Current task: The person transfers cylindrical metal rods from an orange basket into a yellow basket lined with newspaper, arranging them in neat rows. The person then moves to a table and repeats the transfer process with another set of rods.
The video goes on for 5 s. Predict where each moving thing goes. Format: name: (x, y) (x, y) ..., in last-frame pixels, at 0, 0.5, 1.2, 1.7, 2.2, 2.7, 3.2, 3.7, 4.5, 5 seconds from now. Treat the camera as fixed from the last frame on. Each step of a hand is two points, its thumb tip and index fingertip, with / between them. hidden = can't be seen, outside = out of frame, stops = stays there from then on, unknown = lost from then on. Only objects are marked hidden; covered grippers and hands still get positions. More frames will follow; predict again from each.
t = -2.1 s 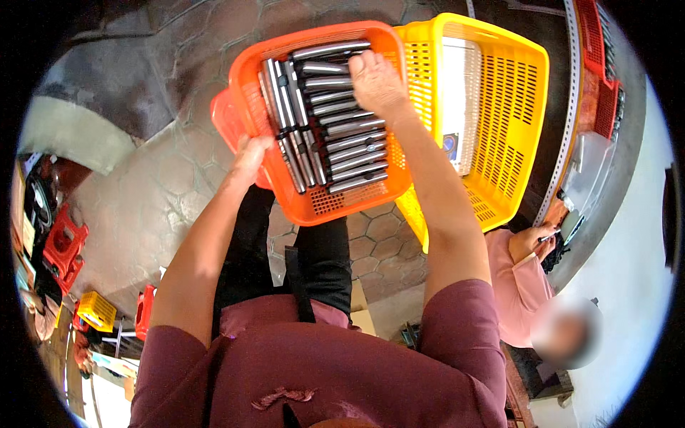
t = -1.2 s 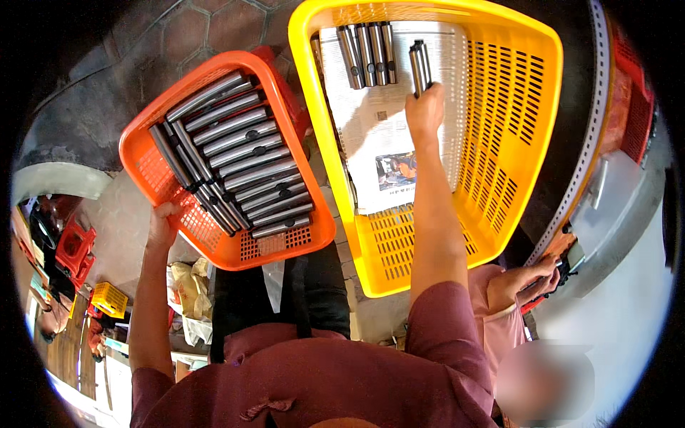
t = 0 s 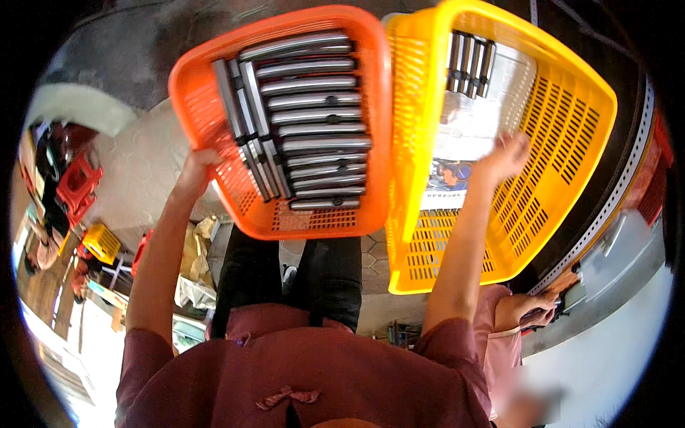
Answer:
steel rod: hidden (258, 89) (257, 81) (239, 100) (496, 116) (497, 78) (502, 79) (502, 79) (506, 72) (499, 69)
steel rod: hidden (271, 90) (268, 79) (252, 97) (510, 124) (510, 81) (522, 100) (485, 124) stops
left hand: (215, 157)/(223, 141) (237, 147)/(240, 146) (243, 146)/(252, 131) (233, 147)/(241, 140) (211, 155)/(221, 127) (201, 167)/(212, 134) (198, 168)/(208, 135) (197, 169)/(206, 138) (195, 170)/(205, 138) (198, 167)/(209, 132)
right hand: (520, 137)/(522, 134) (347, 149)/(337, 122) (241, 110)/(265, 97) (236, 135)/(258, 118) (494, 125)/(500, 118) (497, 83)/(499, 82) (512, 105)/(526, 103) (497, 106)/(512, 112) (500, 83)/(510, 85) (496, 86)/(503, 79)

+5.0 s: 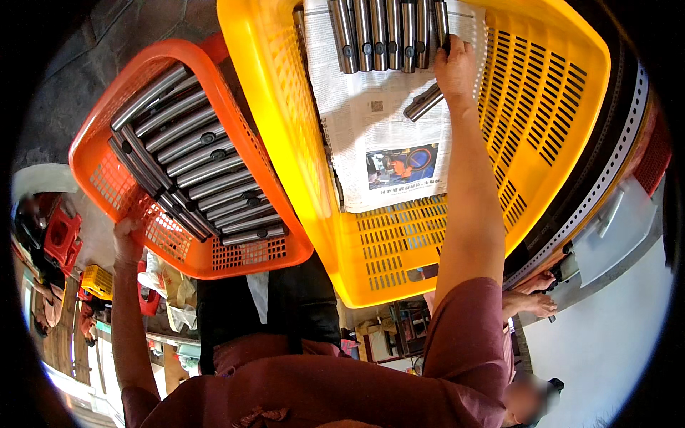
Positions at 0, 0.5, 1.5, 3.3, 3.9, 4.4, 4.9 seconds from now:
steel rod: (428, 100) (428, 100) (449, 45) hidden hidden hidden hidden
steel rod: hidden hidden hidden (152, 150) (151, 140) (149, 161) (143, 175)
left hand: (133, 226)/(136, 185) (132, 225)/(136, 186) (133, 225)/(138, 186) (150, 206)/(156, 199) (160, 199)/(168, 180) (161, 198)/(167, 176) (160, 198)/(166, 174)
right hand: (441, 49)/(449, 39) (437, 48)/(448, 36) (448, 46)/(455, 37) (221, 124)/(200, 101) (156, 152)/(168, 122) (147, 154)/(158, 132) (171, 190)/(147, 174)

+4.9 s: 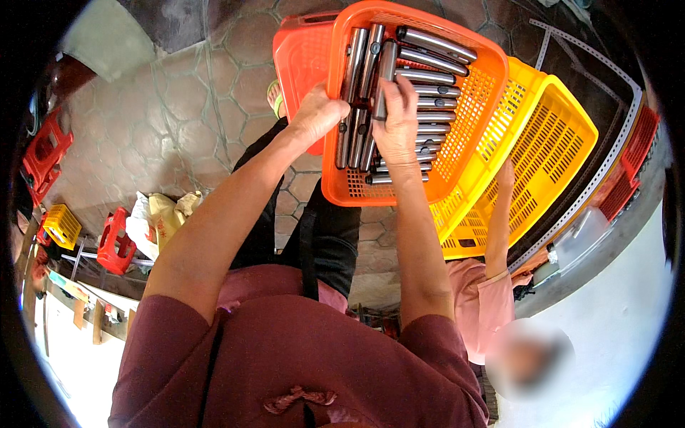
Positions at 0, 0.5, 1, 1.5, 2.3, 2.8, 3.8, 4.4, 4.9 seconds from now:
steel rod: (385, 80) (382, 74) (385, 87) (392, 118) (413, 109) (381, 75) (451, 145) (497, 115) (475, 70)
steel rod: (370, 61) (370, 61) (370, 61) (374, 98) (372, 90) (364, 66) (433, 134) (487, 107) (467, 65)
left hand: (343, 108)/(348, 92) (343, 108)/(348, 92) (343, 95)/(325, 47) (345, 112)/(382, 96) (365, 104)/(367, 82) (374, 80)/(378, 61) (364, 111)/(364, 87) (348, 114)/(358, 98) (347, 114)/(356, 97)
right hand: (375, 107)/(384, 81) (348, 98)/(396, 73) (358, 104)/(391, 85) (371, 135)/(387, 115) (392, 127)/(409, 114) (365, 103)/(386, 86) (420, 177)/(458, 149) (483, 124)/(493, 117) (462, 83)/(478, 78)

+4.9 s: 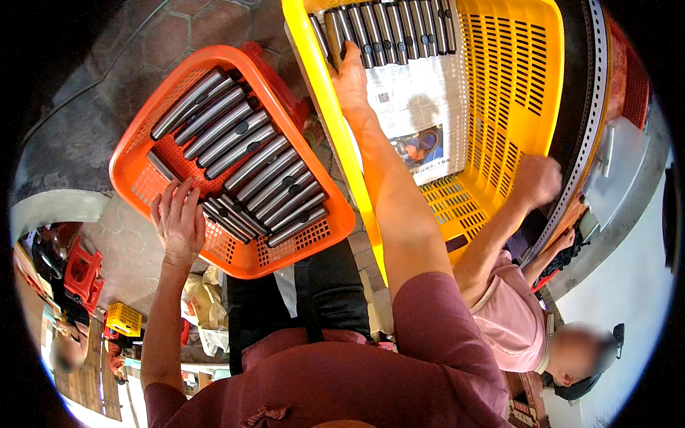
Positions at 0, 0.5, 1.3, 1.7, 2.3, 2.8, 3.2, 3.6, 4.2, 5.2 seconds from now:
right hand: (329, 67)/(348, 45) (334, 67)/(353, 48) (330, 90)/(341, 95) (331, 83)/(336, 88) (339, 88)/(353, 71) (354, 83)/(375, 65) (376, 70)/(397, 59) (391, 66)/(416, 59) (424, 57)/(441, 51) (439, 122)/(451, 102)

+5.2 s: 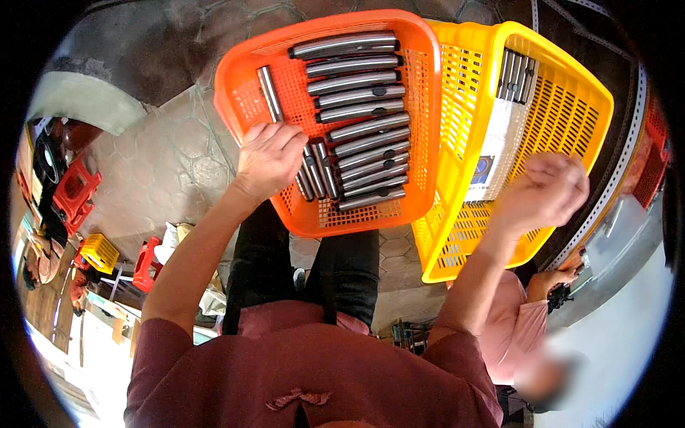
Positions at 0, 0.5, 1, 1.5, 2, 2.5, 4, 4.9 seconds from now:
steel rod: (342, 45) (350, 52) (337, 55) (317, 96) (313, 162) (289, 164) (287, 164) (319, 164)
steel rod: (354, 65) (354, 65) (347, 74) (339, 130) (441, 179) (539, 94) (533, 86) (540, 90)
left hand: (297, 152)/(303, 137) (303, 152)/(311, 139) (300, 146)/(308, 125) (299, 142)/(296, 106) (294, 152)/(299, 136) (290, 144)/(284, 136) (284, 145)/(278, 138) (287, 154)/(291, 135)
right hand: (551, 158)/(559, 150) (364, 67)/(378, 41) (352, 76)/(358, 48) (335, 135)/(336, 116) (427, 195)/(429, 157) (530, 102)/(535, 105) (531, 97)/(536, 89) (344, 185)/(352, 150)

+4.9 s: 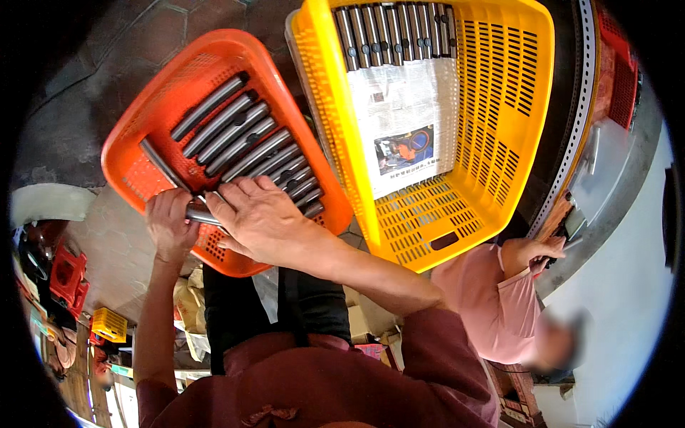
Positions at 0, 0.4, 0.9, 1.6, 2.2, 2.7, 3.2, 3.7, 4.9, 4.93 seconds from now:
steel rod: (209, 216) (270, 203) (461, 52) (457, 32) (459, 33) (458, 33) (458, 28) (457, 28) (455, 34) (455, 34)
left hand: (192, 211)/(187, 194) (193, 201)/(180, 173) (178, 199)/(170, 179) (174, 200)/(168, 180) stops
right hand: (228, 232)/(220, 197) (299, 237)/(310, 203) (460, 73)/(457, 73) (461, 52)/(455, 58) (458, 52)/(459, 61) (449, 52)/(457, 63) (451, 42)/(455, 27) (433, 40)/(451, 28) (457, 60)/(462, 63) (450, 55)/(459, 61)

